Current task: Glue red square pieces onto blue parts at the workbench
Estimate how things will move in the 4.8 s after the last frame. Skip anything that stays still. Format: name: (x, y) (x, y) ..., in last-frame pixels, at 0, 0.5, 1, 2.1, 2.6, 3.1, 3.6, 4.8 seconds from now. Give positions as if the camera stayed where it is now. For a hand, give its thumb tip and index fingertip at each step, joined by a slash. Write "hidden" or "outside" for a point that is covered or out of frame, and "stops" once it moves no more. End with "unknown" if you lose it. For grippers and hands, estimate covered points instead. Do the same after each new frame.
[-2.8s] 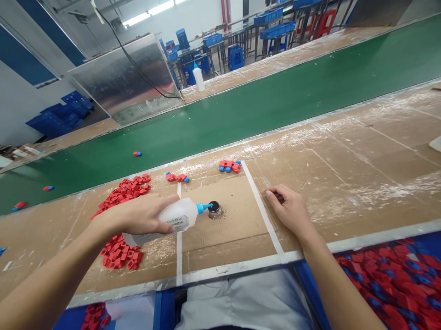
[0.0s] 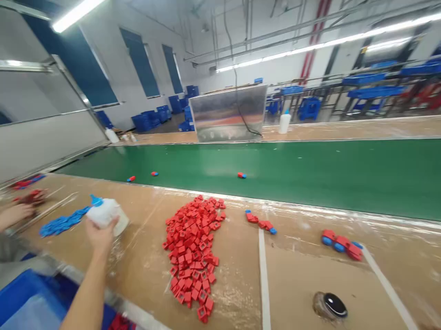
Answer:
red and blue plastic part: (241, 175) (241, 175) (241, 175) (278, 177) (375, 308) outside outside outside
red square piece: hidden hidden hidden hidden hidden (251, 268) (278, 289) (305, 324)

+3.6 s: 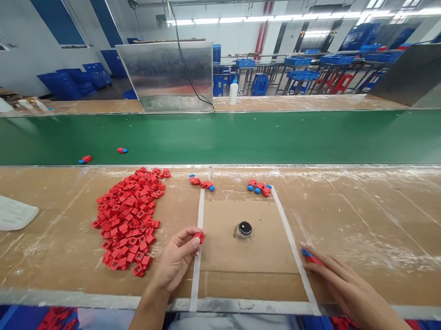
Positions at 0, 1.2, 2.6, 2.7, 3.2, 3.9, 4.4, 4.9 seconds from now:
red and blue plastic part: (311, 258) (295, 229) (260, 230) (260, 230) (258, 230) (256, 226) (254, 226) (234, 256)
red square piece: (200, 237) (220, 255) (221, 257) (220, 257) (220, 257) (219, 258) (221, 259) (221, 261)
left hand: (201, 240)/(201, 232) (222, 263)/(221, 249) (224, 264)/(222, 251) (224, 264)/(222, 251) (223, 265)/(221, 251) (223, 265)/(220, 251) (224, 266)/(222, 252) (225, 270)/(224, 253)
right hand: (322, 276)/(302, 265) (297, 233)/(293, 224) (261, 234)/(259, 228) (261, 234)/(259, 228) (260, 235)/(258, 229) (258, 231)/(256, 223) (257, 233)/(256, 225) (234, 264)/(230, 254)

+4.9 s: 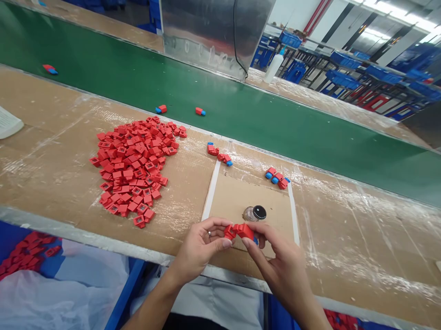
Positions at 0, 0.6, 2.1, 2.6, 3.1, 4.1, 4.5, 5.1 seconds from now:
red and blue plastic part: (246, 232) (240, 239) hidden hidden hidden hidden hidden hidden
red and blue plastic part: (200, 112) (200, 112) (200, 112) (200, 112) (257, 84) (310, 214) (298, 214) (291, 214)
red square piece: hidden hidden hidden (182, 186) (196, 199) (225, 224) (224, 226) (222, 228)
left hand: (234, 242)/(234, 227) (233, 243)/(235, 231) (188, 150)/(184, 143) (182, 186)/(188, 188) unknown
right hand: (246, 239)/(245, 229) (241, 246)/(238, 241) unknown

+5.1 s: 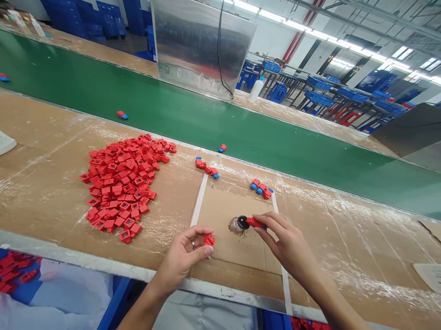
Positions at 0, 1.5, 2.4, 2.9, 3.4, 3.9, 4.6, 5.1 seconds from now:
red and blue plastic part: (256, 223) (227, 240) (215, 256) (227, 261) hidden hidden hidden hidden
red and blue plastic part: (223, 148) (223, 148) (223, 148) (223, 148) (223, 148) (223, 148) (307, 136) (294, 221)
red square piece: (209, 240) (213, 246) (211, 255) (216, 255) hidden hidden hidden hidden
red square piece: hidden hidden hidden hidden hidden hidden (170, 214) (193, 221)
left hand: (213, 248)/(211, 233) (217, 254)/(216, 240) (217, 261)/(220, 253) (221, 268)/(224, 253) (177, 164)/(173, 158) (178, 146)/(178, 147) (171, 219)/(183, 217) (195, 224)/(202, 217)
right hand: (258, 226)/(253, 219) (236, 246)/(230, 235) (225, 264)/(217, 262) (228, 266)/(221, 263) unknown

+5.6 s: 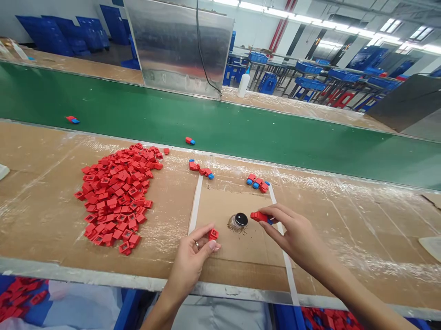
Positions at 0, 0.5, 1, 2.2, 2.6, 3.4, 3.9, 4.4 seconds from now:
red and blue plastic part: (261, 217) (253, 217) (251, 218) (251, 221) (227, 244) (224, 254) (227, 249) (224, 259)
red square piece: (214, 235) (214, 241) (213, 243) (215, 247) (217, 249) (215, 255) (219, 249) (217, 259)
left hand: (218, 241)/(214, 224) (217, 249)/(215, 234) (216, 247)/(216, 236) (218, 254)/(218, 239) (220, 258)/(221, 239) (222, 261)/(225, 247) (222, 255)/(224, 240) (221, 265)/(226, 271)
right hand: (262, 219)/(258, 216) (253, 219)/(249, 214) (254, 220)/(250, 215) (254, 225)/(251, 219) (231, 250)/(227, 243) (230, 260)/(225, 261) (233, 253)/(228, 244) (233, 265)/(222, 259)

